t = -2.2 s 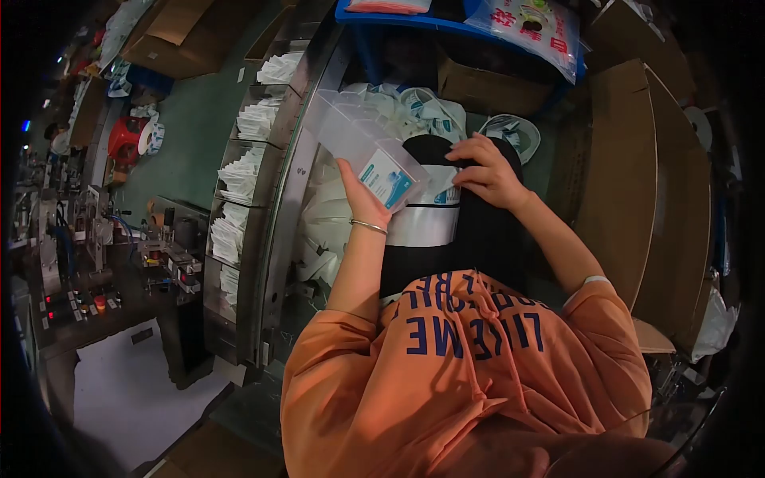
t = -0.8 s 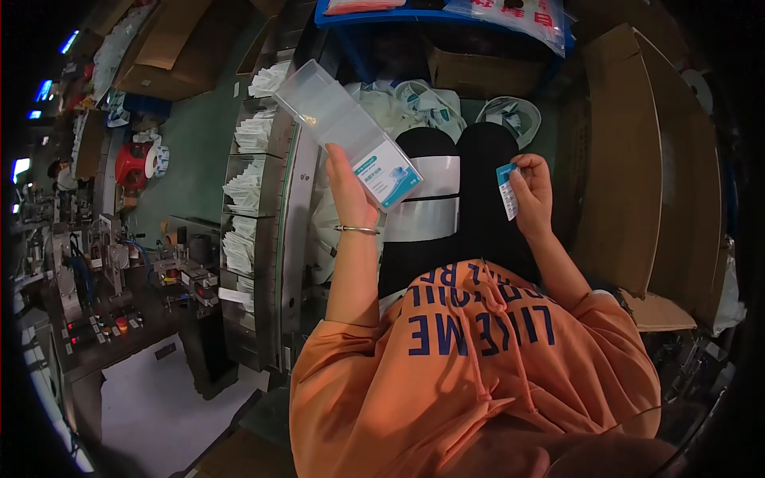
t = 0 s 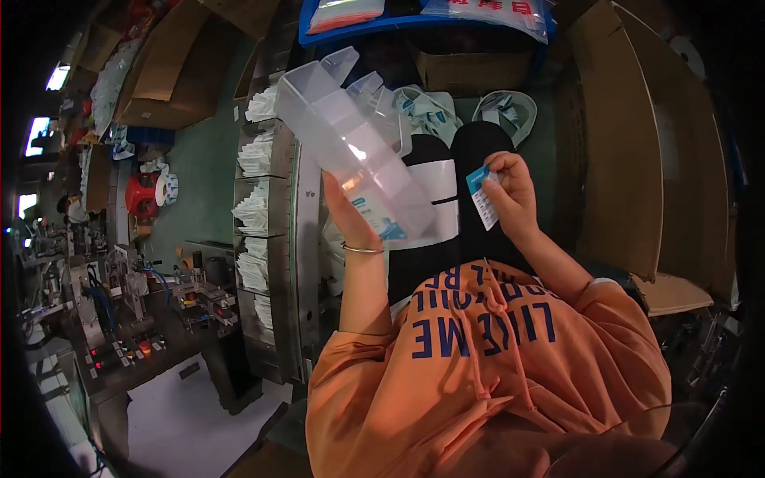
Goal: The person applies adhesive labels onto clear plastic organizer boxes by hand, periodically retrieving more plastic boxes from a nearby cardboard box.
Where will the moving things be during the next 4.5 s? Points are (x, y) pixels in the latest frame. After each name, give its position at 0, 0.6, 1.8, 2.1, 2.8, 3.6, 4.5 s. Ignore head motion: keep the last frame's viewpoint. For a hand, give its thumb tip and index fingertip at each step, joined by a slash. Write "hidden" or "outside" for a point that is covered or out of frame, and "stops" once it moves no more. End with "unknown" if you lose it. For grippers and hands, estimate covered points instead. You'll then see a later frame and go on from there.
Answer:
clear plastic organizer box: (356, 155) (341, 182) (402, 151) (397, 140) hidden hidden hidden
clear plastic organizer box: (380, 114) (375, 139) (423, 107) (417, 86) (380, 182) (359, 189) (318, 231)
teal and white text label: (483, 197) (412, 229) (479, 219) hidden hidden hidden hidden
strip of text labels: (433, 180) (433, 180) (433, 180) (433, 180) (433, 180) (414, 179) (378, 177)
left hand: (324, 173)/(354, 145) (352, 185)/(380, 150) (336, 161)/(362, 115) (333, 168)/(364, 110) (359, 209)/(377, 169) (338, 209)/(359, 171) (299, 251)/(304, 219)
right hand: (480, 184)/(487, 168) (407, 224)/(415, 200) (460, 243)/(461, 191) (477, 255)/(488, 185) outside (429, 163)/(424, 142) (433, 166)/(412, 137)

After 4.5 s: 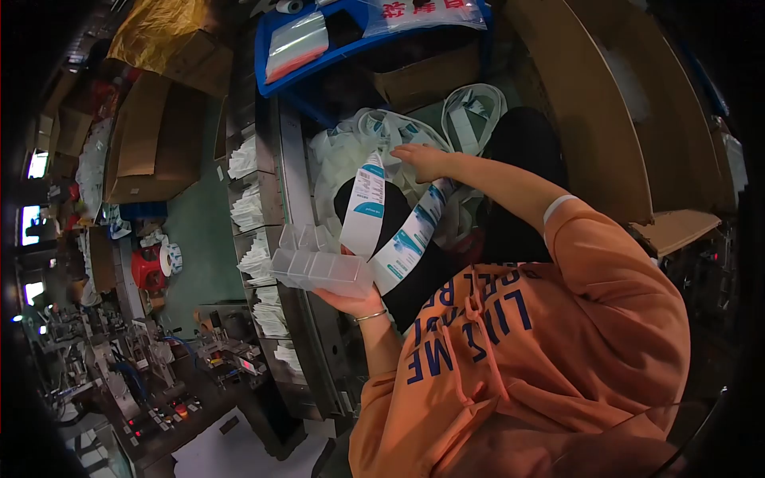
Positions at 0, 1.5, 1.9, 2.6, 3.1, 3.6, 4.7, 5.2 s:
clear plastic organizer box: (320, 268) (277, 296) (354, 262) (338, 258) (341, 224) (335, 231) (343, 194) (369, 178)
teal and white product label: hidden hidden hidden (385, 247) (385, 247) (395, 232) (410, 227) (334, 223)
strip of text labels: (366, 203) (388, 213) (395, 201) (398, 201) (396, 191) (376, 196) (376, 196) hidden
strip of product labels: (409, 239) (409, 239) (420, 234) (422, 245) (416, 225) (414, 227) (411, 233) (411, 233)
left hand: (307, 290)/(305, 259) (268, 333)/(276, 274) (337, 288)/(347, 252) (323, 280)/(332, 250) (324, 245)/(335, 216) (319, 253)/(327, 223) (336, 208)/(344, 190) (336, 197)/(361, 179)
right hand: (413, 179)/(386, 157) (413, 183)/(408, 182) (432, 224)/(415, 220) (447, 226)/(432, 195) (429, 221)/(406, 191) (408, 215)/(389, 219) (462, 187)/(458, 175) (397, 200)/(396, 179)

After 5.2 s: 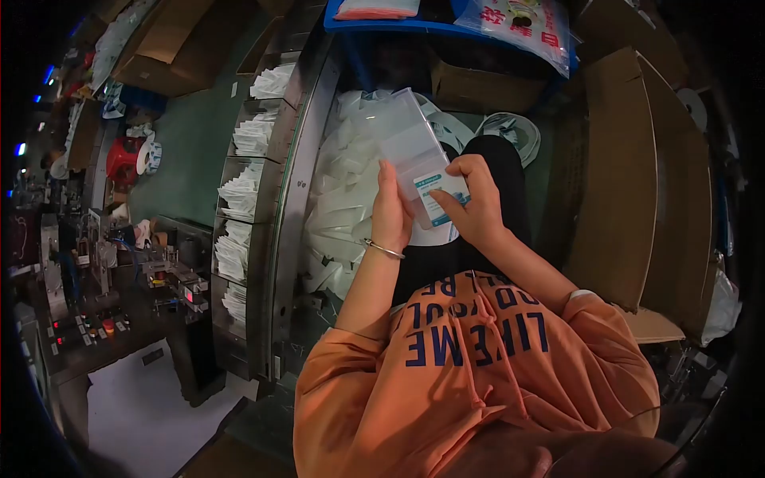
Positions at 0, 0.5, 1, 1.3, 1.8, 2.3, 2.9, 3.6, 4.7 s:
clear plastic organizer box: (415, 158) (412, 156) (411, 155) (413, 154) (394, 143) (367, 163) (369, 154) (352, 190) (362, 190)
teal and white product label: (440, 196) (422, 198) (426, 195) (435, 193) (432, 173) (378, 180) (382, 174) hidden hidden
teal and white text label: hidden hidden hidden hidden hidden (442, 183) (505, 191) (437, 229) (418, 234)
strip of text labels: hidden hidden hidden hidden (455, 193) (439, 183) (446, 179) stops
left hand: (375, 161)/(403, 155) (376, 163)/(400, 152) (376, 163)/(400, 152) (376, 166)/(400, 154) (357, 146)/(386, 132) (337, 171)/(361, 150) (340, 160)/(368, 147) (346, 184)/(385, 148) (368, 187)/(403, 153)
right hand: (436, 192)/(449, 173) (424, 199)/(436, 173) (426, 196)/(437, 172) (428, 202)/(436, 177) (462, 183)/(454, 166) (430, 169)/(414, 166) (518, 187)/(519, 184) (436, 207)/(437, 194) (409, 237)/(423, 210)

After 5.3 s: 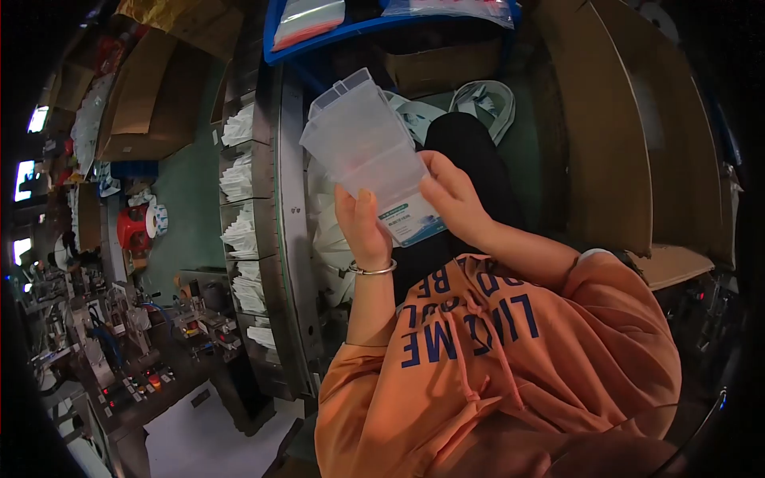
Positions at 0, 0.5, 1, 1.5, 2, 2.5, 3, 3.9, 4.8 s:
clear plastic organizer box: (373, 161) (362, 163) (355, 167) (359, 166) hidden hidden hidden hidden hidden
clear plastic organizer box: hidden hidden hidden hidden (298, 176) (342, 213) (339, 209) (396, 154) (392, 153)
teal and white product label: (411, 221) (390, 194) (386, 196) (393, 201) hidden hidden hidden hidden hidden
teal and white product label: hidden hidden hidden hidden hidden (413, 219) (413, 219) (445, 177) (411, 178)
left hand: (355, 194)/(352, 159) (331, 169)/(344, 162) (327, 172)/(337, 165) (335, 178)/(344, 164) (257, 203)/(268, 167) (316, 229)/(333, 198) (317, 226)/(331, 198) (350, 156)/(380, 142) (348, 158)/(375, 141)
right hand: (413, 184)/(404, 156) (440, 155)/(398, 167) (436, 154)/(389, 172) (399, 216)/(396, 166) unknown

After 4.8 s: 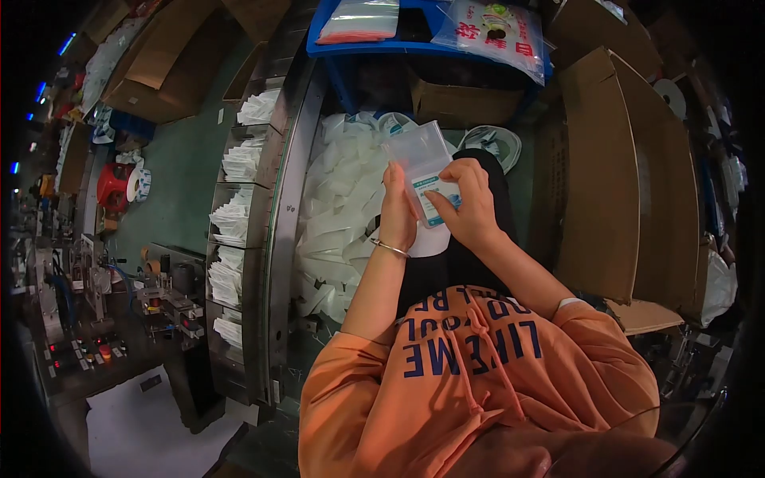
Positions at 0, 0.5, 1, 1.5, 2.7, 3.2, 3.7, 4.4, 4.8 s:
clear plastic organizer box: (424, 171) (425, 171) (425, 172) (425, 175) (371, 178) (361, 194) (367, 193) (365, 187) (361, 188)
teal and white product label: (438, 198) (436, 198) (435, 197) (434, 197) (383, 200) (360, 209) (371, 205) (381, 200) (377, 201)
teal and white text label: hidden hidden hidden hidden hidden (428, 201) (423, 199) (514, 202) (506, 208)
left hand: (383, 164)/(408, 155) (384, 165)/(407, 155) (386, 167)/(404, 158) (381, 174)/(398, 161) (322, 184)/(345, 165) (329, 193)/(356, 174) (327, 193)/(360, 177) (330, 181)/(344, 184) (328, 180)/(338, 178)

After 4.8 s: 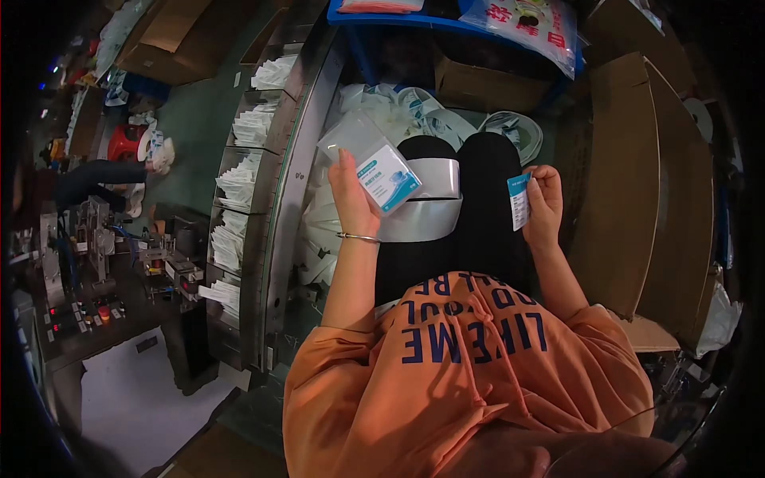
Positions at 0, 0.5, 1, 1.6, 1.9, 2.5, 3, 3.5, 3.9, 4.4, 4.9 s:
clear plastic organizer box: (369, 163) (374, 190) (370, 205) (368, 205) (359, 206) (480, 180) hidden hidden hidden hidden hidden
clear plastic organizer box: hidden hidden hidden hidden hidden hidden (405, 148) (422, 198) (401, 200) (437, 188) (379, 199)
teal and white product label: (386, 177) hidden hidden hidden hidden (477, 215) hidden hidden hidden hidden hidden
teal and white text label: (520, 201) (472, 207) (416, 223) (416, 224) (401, 224) hidden hidden hidden hidden hidden hidden
left hand: (334, 151)/(347, 150) (338, 170)/(382, 132) (350, 173)/(400, 144) (347, 171)/(402, 140) (350, 173)/(389, 145) (432, 146)/(461, 121) (369, 165)/(379, 136) (391, 201)/(380, 163) (377, 205)/(363, 170) (431, 209)/(391, 166) (351, 208)/(350, 182)
right hand: (528, 182)/(533, 174) (482, 190)/(481, 173) (417, 219)/(427, 194) (409, 222)/(426, 197) (407, 231)/(415, 202) (487, 243)/(509, 179) unknown

